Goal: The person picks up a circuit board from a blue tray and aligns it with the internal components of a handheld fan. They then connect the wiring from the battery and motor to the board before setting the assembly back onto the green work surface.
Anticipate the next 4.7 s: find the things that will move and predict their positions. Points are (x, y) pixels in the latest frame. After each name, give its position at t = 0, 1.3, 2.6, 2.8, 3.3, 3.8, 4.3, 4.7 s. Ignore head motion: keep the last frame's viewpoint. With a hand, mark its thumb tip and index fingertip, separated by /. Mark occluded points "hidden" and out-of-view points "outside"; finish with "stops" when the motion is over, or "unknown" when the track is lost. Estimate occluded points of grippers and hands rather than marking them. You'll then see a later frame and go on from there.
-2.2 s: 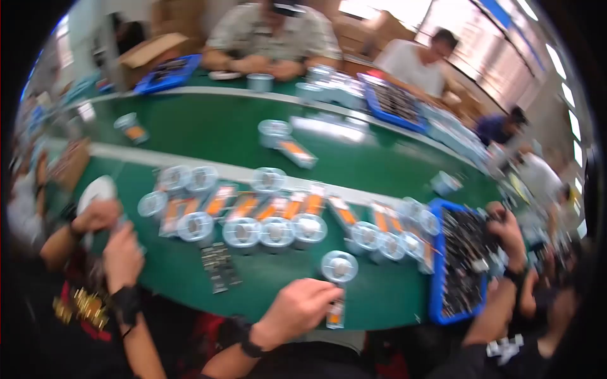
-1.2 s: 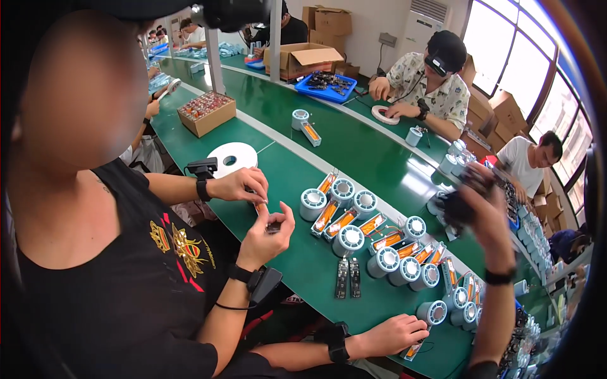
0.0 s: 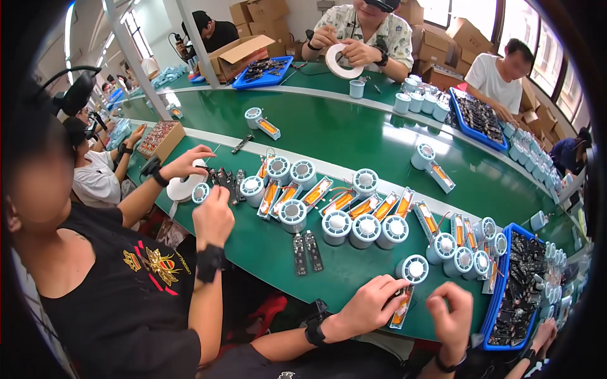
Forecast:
light blue handheld fan: (408, 284) (423, 289) (412, 274) (413, 274) (417, 279) (417, 284) (411, 275) (421, 285)
black circuit board: (396, 296) (436, 285) hidden hidden (437, 295) (434, 293) (425, 289) (427, 298)
left hand: (400, 300)/(407, 284) (415, 296)/(414, 289) (408, 295)/(406, 289) (407, 296)/(404, 291) (401, 298)/(407, 289) (402, 298)/(405, 292) (410, 293)/(407, 290) (406, 302)/(404, 297)
right hand: (419, 306)/(426, 297) (424, 294)/(427, 289) (422, 305)/(424, 289) (421, 305)/(424, 290) (419, 305)/(427, 293) (413, 300)/(419, 290) (425, 303)/(421, 288) (423, 305)/(419, 293)

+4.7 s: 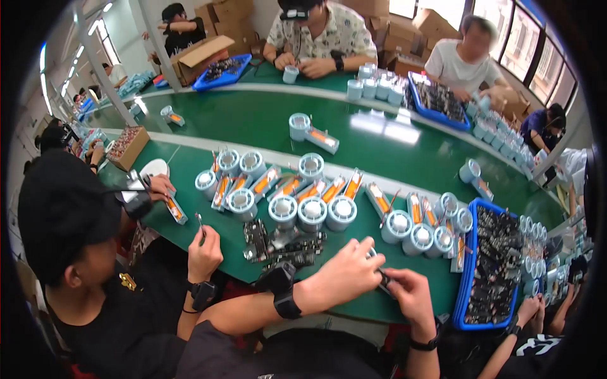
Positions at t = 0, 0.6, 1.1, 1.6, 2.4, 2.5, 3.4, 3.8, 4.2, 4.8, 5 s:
bunch of black circuit boards: (283, 246) (283, 246) (283, 246) (283, 246) (283, 246) (282, 247) (259, 239) stops
light blue handheld fan: (376, 265) (347, 124) (447, 174) stops
black circuit board: (383, 279) (400, 212) (409, 148) stops
light blue handheld fan: (309, 132) (309, 132) (345, 140) (374, 282) (364, 282) (364, 282) (364, 282) (364, 282) (364, 284) stops
black circuit board: hidden hidden hidden hidden hidden hidden hidden (469, 280) (306, 287) (316, 296) (333, 292)
left hand: (368, 285)/(365, 280) (401, 134)/(400, 133) (333, 144)/(342, 134) (360, 276)/(367, 271) (316, 303)/(320, 285) (316, 296)/(317, 276) (292, 290)/(292, 285) (340, 296)/(338, 282) (314, 293)/(309, 270) (318, 310)/(319, 294) (324, 313)/(321, 276)
right hand: (388, 288)/(384, 277) (370, 302)/(369, 297) (371, 304)/(370, 300) (384, 310)/(382, 307) (482, 281)/(486, 260) (482, 281)/(486, 261) (494, 279)/(498, 266) (483, 280)/(485, 273) (343, 319)/(353, 300) (354, 303)/(363, 296) (366, 298)/(374, 289)

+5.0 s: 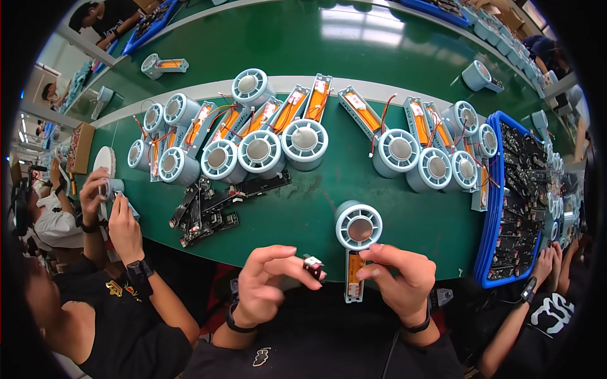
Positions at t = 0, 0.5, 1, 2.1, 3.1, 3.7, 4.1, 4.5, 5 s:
light blue handheld fan: (358, 244) (357, 243) (358, 240) (359, 237) (350, 233) (351, 232) (358, 229) (362, 224) (375, 227)
black circuit board: (312, 268) (323, 276) (328, 275) (333, 277) (342, 266) (346, 269) (350, 271) (358, 266) (354, 256)
left hand: (306, 297)/(291, 250) (324, 281)/(331, 262) (326, 280)/(339, 258) (338, 294)/(342, 269) (341, 274)/(348, 250) (347, 277)/(355, 255) (349, 273)/(358, 257) (354, 263)/(361, 252) (360, 267)/(362, 260)
right hand: (361, 263)/(370, 252) (350, 282)/(347, 275) (343, 269)/(343, 265) (338, 276)/(354, 264) (359, 261)/(354, 255) (363, 267)/(357, 264) (363, 265)/(358, 263) (360, 265)/(359, 260) (385, 250)/(387, 242)

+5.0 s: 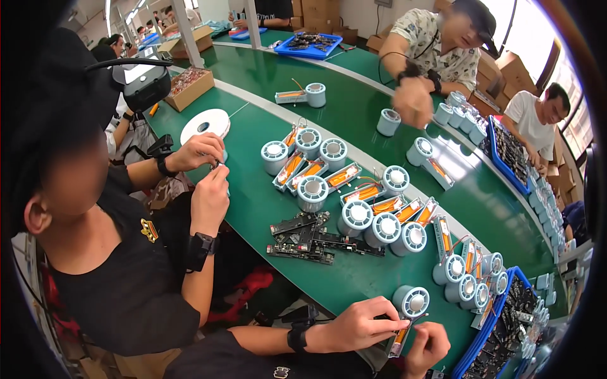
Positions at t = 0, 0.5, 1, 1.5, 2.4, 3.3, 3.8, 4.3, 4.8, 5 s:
light blue handheld fan: (408, 313) (407, 310) (404, 312) (409, 310) (407, 312) (402, 313) (396, 314) (394, 312) (404, 313) (403, 315)
black circuit board: (398, 322) (385, 308) (382, 311) (385, 317) (392, 328) (385, 327) (380, 325) (369, 327) (388, 318) (384, 331)
light blue handheld fan: (428, 159) (428, 159) (428, 159) (428, 159) (428, 159) (428, 159) (428, 159) (514, 232) (512, 225) (473, 171)
left hand: (395, 332)/(405, 325) (389, 328)/(404, 324) (377, 327)/(396, 312) (388, 336)/(402, 322) (396, 341)/(407, 325) (389, 336)/(397, 326) (385, 333)/(392, 326) (486, 239)/(493, 226) (490, 217)/(499, 207) (437, 169)/(442, 153)
right hand: (412, 329)/(416, 324) (402, 325)/(405, 323) (395, 327)/(398, 321) (400, 328)/(400, 328) (403, 326)/(407, 325) (398, 325)/(402, 329) (390, 324)/(396, 324) (387, 324)/(391, 319) (402, 328)/(407, 322) (403, 329)/(406, 323)

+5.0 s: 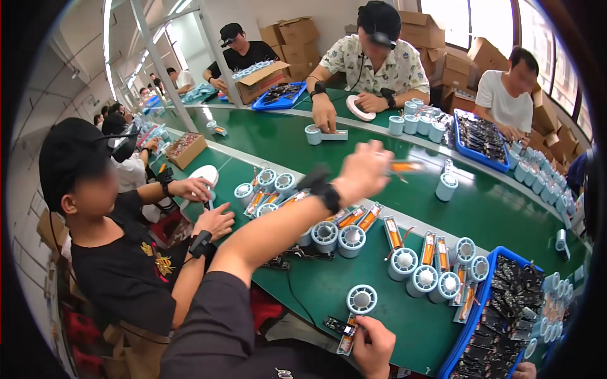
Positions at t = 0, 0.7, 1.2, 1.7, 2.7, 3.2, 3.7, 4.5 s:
light blue handheld fan: (395, 166) (235, 182) (238, 176) stops
bunch of light blue handheld fans: (266, 192) (266, 192) (268, 193) (240, 182) (271, 197) (271, 197) (271, 197) (271, 191)
left hand: (383, 177)/(384, 161) (238, 180)/(233, 179) (286, 219)/(291, 177) (251, 199)/(257, 159) (338, 232)/(339, 208) (232, 173)/(227, 176) (220, 155)/(212, 158) (274, 216)/(270, 201)

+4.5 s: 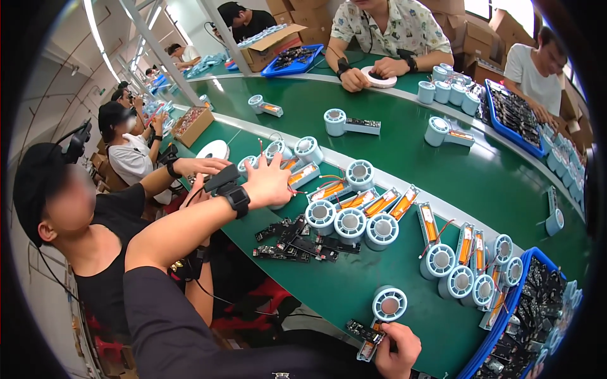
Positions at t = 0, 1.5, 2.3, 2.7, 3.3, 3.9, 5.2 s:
bunch of light blue handheld fans: (358, 207) (356, 196) (331, 187) stops
bunch of light blue handheld fans: (457, 264) (457, 264) (457, 264) (457, 264) (455, 260) (448, 254) (382, 218)
left hand: (290, 196)/(284, 178) (389, 222)/(395, 191) (369, 293)/(376, 271) (372, 341)/(384, 322) (365, 339)/(378, 323) (370, 346)/(384, 330) (367, 338)/(382, 324)
right hand: (388, 334)/(383, 327) (385, 327)/(385, 320) (384, 331)/(385, 323) (387, 328)/(388, 321) (438, 290)/(474, 261) (450, 296)/(466, 249) (428, 266)/(457, 229)

